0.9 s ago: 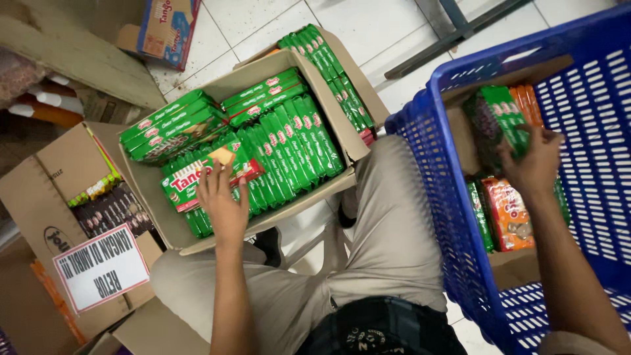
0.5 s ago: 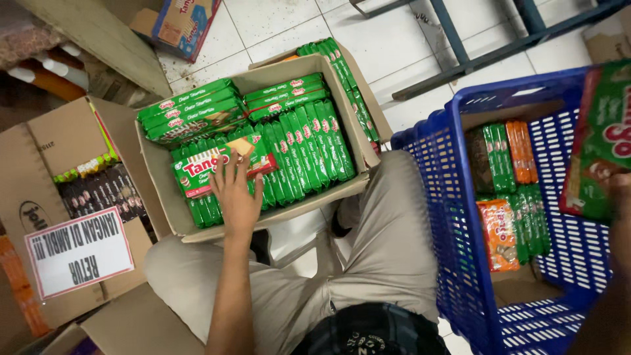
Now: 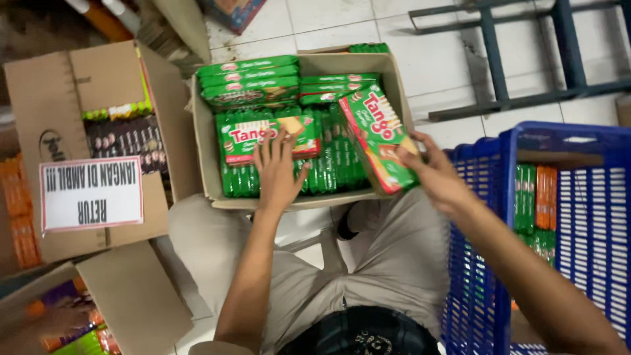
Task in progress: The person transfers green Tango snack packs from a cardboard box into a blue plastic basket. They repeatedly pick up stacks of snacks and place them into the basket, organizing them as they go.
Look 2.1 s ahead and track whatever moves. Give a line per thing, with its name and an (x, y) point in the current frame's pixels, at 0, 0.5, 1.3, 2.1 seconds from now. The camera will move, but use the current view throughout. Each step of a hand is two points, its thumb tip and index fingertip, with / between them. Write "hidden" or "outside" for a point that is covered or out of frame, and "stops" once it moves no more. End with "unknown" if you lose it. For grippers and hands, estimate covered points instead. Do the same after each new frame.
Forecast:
green Tango wafer pack: (380, 139) (346, 133) (353, 129) (353, 129)
left hand: (308, 171)/(297, 143) (312, 174)/(297, 143) (374, 187)/(372, 170) (363, 173)/(352, 167)
right hand: (400, 156)/(406, 137) (358, 157)/(369, 142) (557, 212)/(560, 198) (528, 224)/(539, 212)

